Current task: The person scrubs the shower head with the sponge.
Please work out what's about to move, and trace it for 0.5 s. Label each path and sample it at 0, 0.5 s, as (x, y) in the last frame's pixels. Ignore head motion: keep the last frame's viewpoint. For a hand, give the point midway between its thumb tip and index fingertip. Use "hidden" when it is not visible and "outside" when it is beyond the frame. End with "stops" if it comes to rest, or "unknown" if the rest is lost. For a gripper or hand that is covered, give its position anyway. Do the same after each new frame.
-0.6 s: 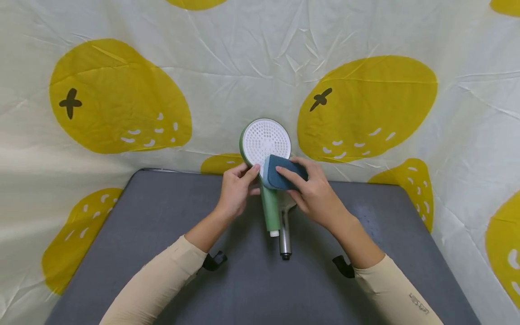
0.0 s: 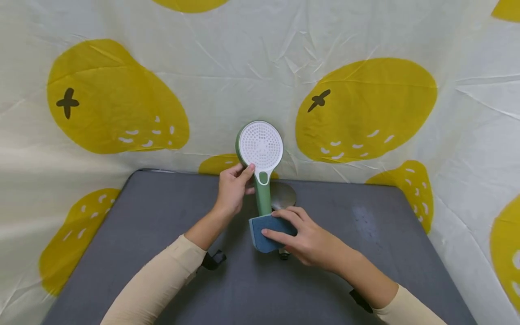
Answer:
blue sponge: (269, 233) (275, 192)
right hand: (277, 239) (280, 202)

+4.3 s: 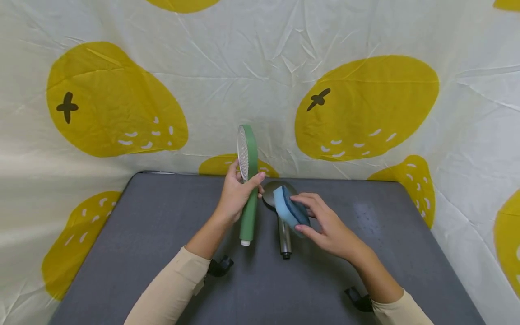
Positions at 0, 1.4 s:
blue sponge: (289, 208) (279, 171)
left hand: (259, 164) (268, 181)
right hand: (299, 214) (283, 178)

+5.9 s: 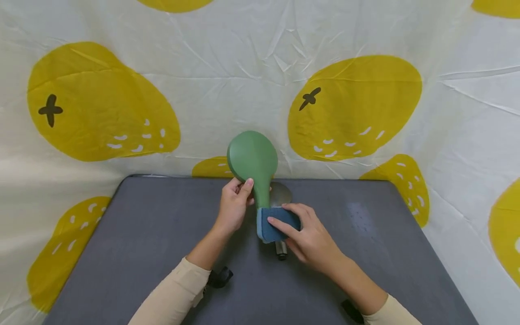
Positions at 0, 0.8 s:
green shower head: (257, 168) (249, 177)
blue sponge: (275, 224) (289, 183)
left hand: (259, 178) (249, 187)
right hand: (282, 229) (296, 192)

